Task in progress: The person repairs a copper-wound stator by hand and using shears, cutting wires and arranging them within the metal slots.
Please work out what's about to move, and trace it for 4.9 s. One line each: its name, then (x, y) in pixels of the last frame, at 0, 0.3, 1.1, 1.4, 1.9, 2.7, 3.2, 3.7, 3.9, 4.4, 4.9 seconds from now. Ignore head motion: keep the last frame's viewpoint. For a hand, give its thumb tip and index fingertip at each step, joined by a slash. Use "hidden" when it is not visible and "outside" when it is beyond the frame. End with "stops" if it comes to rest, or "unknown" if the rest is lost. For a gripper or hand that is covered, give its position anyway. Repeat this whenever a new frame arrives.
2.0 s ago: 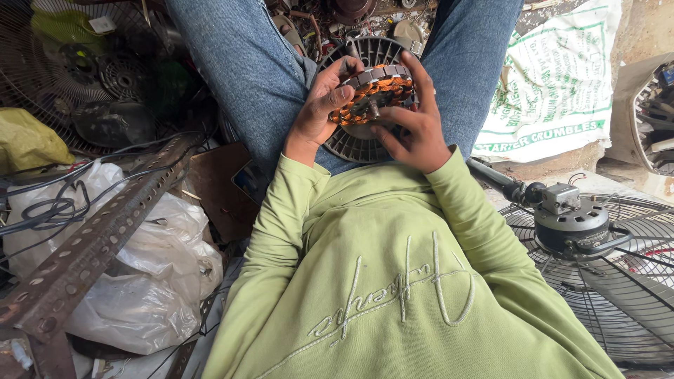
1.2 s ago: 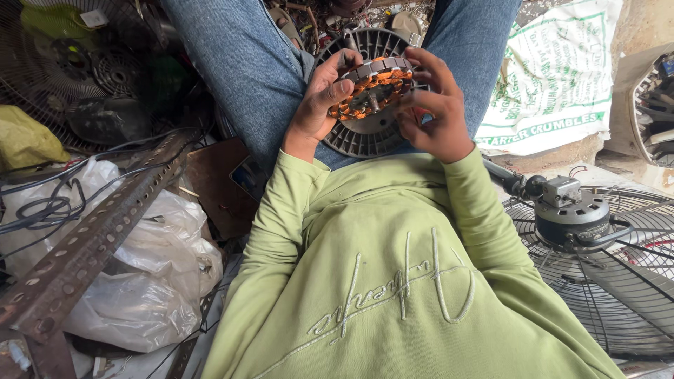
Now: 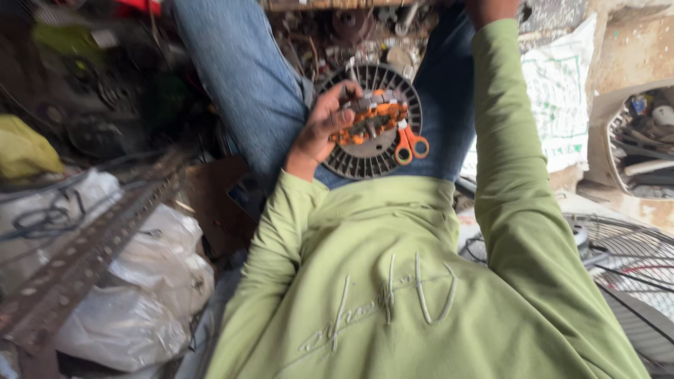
blue-handled screwdriver: hidden hidden (437, 119) (433, 122) (418, 139) (417, 135) (416, 139) (419, 134) (412, 135) (410, 141) (419, 136)

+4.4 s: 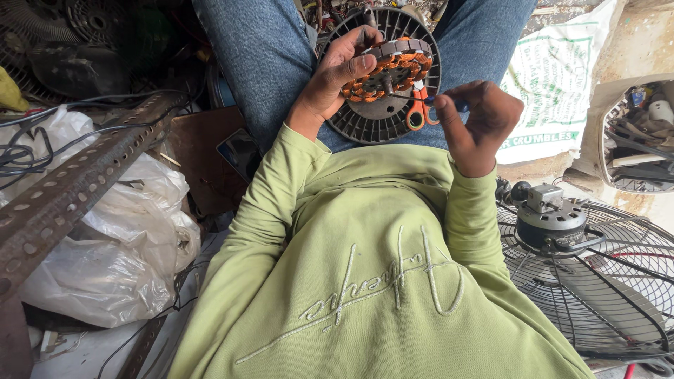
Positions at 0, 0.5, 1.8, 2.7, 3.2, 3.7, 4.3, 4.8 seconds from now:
copper-wound stator with shaft: (386, 69) (386, 69) (383, 73) (384, 74) (389, 73) (377, 54) (379, 57) (362, 66)
blue-handled screwdriver: (432, 101) (439, 98) (430, 101) (498, 92) outside hidden hidden hidden
left hand: (368, 65)/(379, 50) (366, 64)/(378, 50) (366, 69)/(375, 55) (367, 68)/(376, 53) (396, 107)/(385, 67) (402, 92)/(390, 70) (371, 108)/(348, 94) (359, 110)/(352, 91)
right hand: (439, 92)/(447, 99) (451, 85)/(460, 93) (441, 93)/(453, 103) (529, 82)/(535, 85) outside outside (393, 70)/(391, 42) (405, 68)/(407, 55)

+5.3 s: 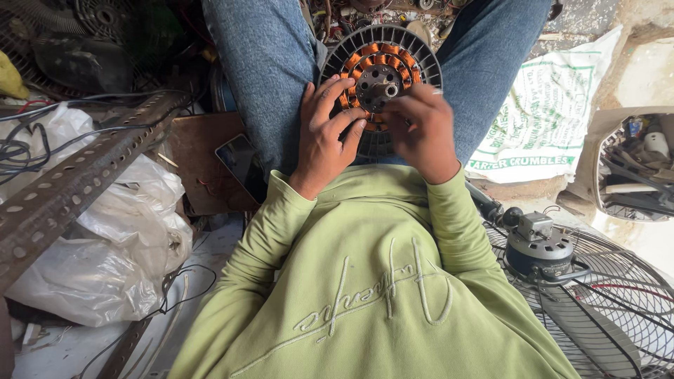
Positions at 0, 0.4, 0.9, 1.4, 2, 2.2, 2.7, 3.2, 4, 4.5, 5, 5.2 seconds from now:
copper-wound stator with shaft: (380, 86) (379, 86) (380, 84) (384, 86) (384, 99) (386, 93) (389, 97) (386, 95) outside outside outside outside
left hand: (364, 123)/(363, 116) (362, 121)/(364, 117) (375, 120)/(370, 108) (369, 104)/(364, 81) (377, 44)/(391, 58) (370, 23)/(387, 36) (372, 28)/(388, 42) (366, 24)/(383, 39) outside outside outside outside
right hand: (390, 116)/(390, 110) (384, 144)/(390, 130) (407, 124)/(415, 128) (445, 117)/(443, 107) (469, 111)/(474, 103) (443, 121)/(451, 112) (437, 100)/(449, 101) (455, 107)/(462, 111) (431, 72)/(428, 82) (430, 72)/(427, 76) (426, 75)/(422, 79) (427, 79)/(422, 83)

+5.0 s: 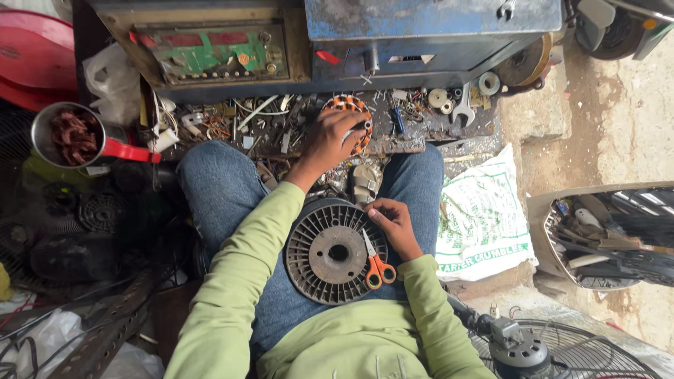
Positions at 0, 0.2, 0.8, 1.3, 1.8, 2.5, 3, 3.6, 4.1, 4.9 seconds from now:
orange-handled scissors: (376, 263) (376, 263) (376, 263) (380, 265) (400, 139) (376, 109) (379, 108) (389, 117) stops
left hand: (364, 132)/(368, 117) (364, 137)/(368, 120) (368, 171)/(364, 158) (360, 201)/(360, 191) (355, 204)/(356, 194) (350, 205)/(357, 197) (349, 204)/(360, 196) (355, 192)/(365, 193) (364, 204)/(363, 196) (363, 221)/(361, 216)
right hand: (369, 212)/(367, 214) (370, 215)/(368, 218) (373, 220)/(367, 219) (385, 272)/(379, 229) (405, 142)/(408, 138) (385, 111)/(391, 108) (395, 111)/(399, 108) (396, 106)/(400, 106) (422, 115)/(426, 114) outside

